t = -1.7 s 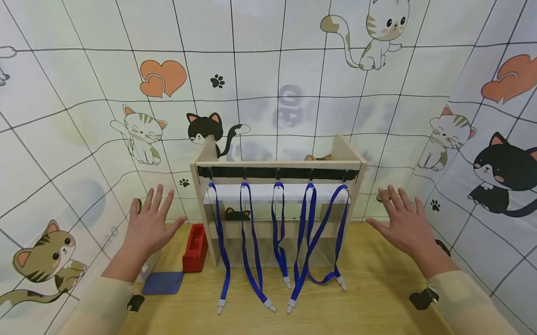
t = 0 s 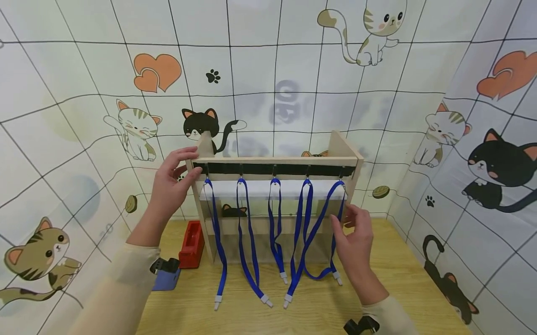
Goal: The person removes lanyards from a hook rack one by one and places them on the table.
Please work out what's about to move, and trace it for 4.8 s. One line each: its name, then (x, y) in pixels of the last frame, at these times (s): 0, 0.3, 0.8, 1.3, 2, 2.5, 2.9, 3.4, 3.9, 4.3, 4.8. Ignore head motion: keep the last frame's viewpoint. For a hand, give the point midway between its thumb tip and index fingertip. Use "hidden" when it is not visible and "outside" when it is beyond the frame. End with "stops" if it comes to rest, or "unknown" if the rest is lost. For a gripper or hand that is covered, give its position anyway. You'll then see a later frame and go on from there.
blue lanyard with white clip: (334, 232) (334, 232) (318, 228) (318, 229) (337, 226) (360, 218) (377, 207) (376, 196) (374, 184) (369, 183) (367, 193)
right hand: (342, 211) (341, 207) (330, 205) (330, 204) (348, 199) (376, 190) (389, 180) (392, 170) (389, 161) (381, 161) (378, 174)

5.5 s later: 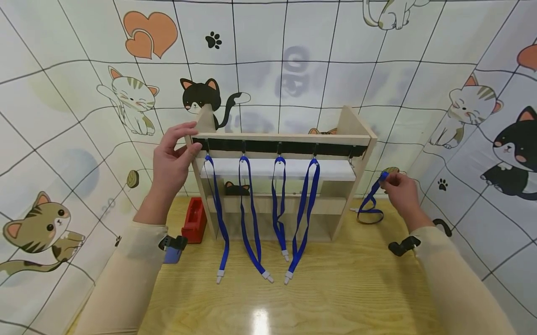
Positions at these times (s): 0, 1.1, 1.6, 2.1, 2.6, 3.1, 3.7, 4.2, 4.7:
blue lanyard with white clip: (370, 200) (367, 213) (365, 216) (364, 218) (372, 218) stops
right hand: (385, 181) (380, 214) (379, 221) (377, 215) (381, 201) (337, 194) (308, 189) (302, 192) (302, 193)

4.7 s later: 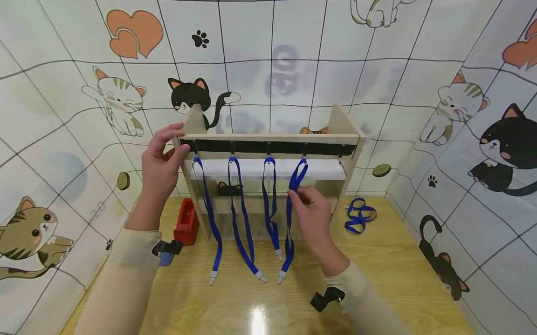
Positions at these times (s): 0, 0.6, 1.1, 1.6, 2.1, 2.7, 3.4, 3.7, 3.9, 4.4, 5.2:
blue lanyard with white clip: (289, 217) (302, 212) (326, 205) (370, 220) (397, 208) (420, 199) (407, 203) (404, 217) (398, 223) (394, 234) (387, 246)
right hand: (292, 192) (307, 185) (336, 182) (387, 174) (423, 164) (450, 150) (432, 171) (424, 179) (414, 187) (408, 198) (385, 219)

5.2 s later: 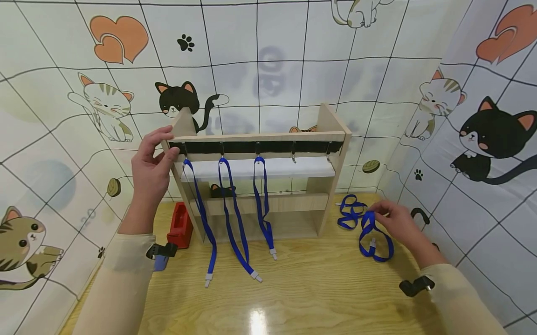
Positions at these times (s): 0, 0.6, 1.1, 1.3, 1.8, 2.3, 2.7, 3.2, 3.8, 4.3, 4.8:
blue lanyard with white clip: (374, 238) (368, 246) (364, 250) (356, 251) stops
blue lanyard with white clip: (262, 207) (262, 207) (262, 207) (262, 207) (262, 207) (262, 207) (262, 207) (256, 202) (257, 208) (265, 204) (291, 208)
right hand: (375, 213) (365, 230) (361, 235) (361, 229) (328, 215) (273, 199) (261, 193) (251, 196) (257, 192) (269, 189) (301, 188)

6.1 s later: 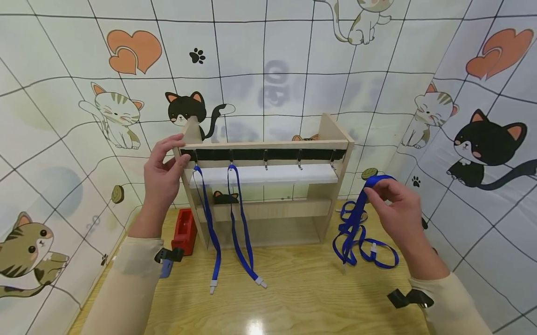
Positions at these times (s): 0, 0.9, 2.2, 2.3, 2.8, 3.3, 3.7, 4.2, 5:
blue lanyard with white clip: (356, 216) (337, 237) (326, 257) (325, 257) (325, 263) stops
right hand: (371, 192) (347, 223) (337, 264) (337, 266) (335, 267) (325, 250) (296, 226) (247, 210) (228, 206)

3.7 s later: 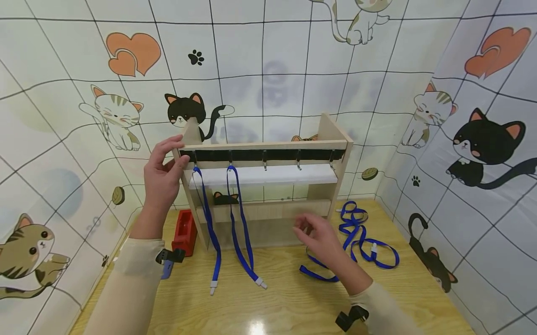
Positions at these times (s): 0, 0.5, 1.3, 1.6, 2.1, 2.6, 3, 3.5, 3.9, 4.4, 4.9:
blue lanyard with white clip: (239, 226) (239, 226) (230, 222) (230, 220) (233, 219) (244, 217) (263, 227) (287, 224) (286, 228) (281, 248) (282, 259)
right hand: (296, 227) (246, 210) (227, 206) (225, 206) (233, 202) (251, 188) (264, 186) (288, 192) (288, 196) (280, 210) (273, 223)

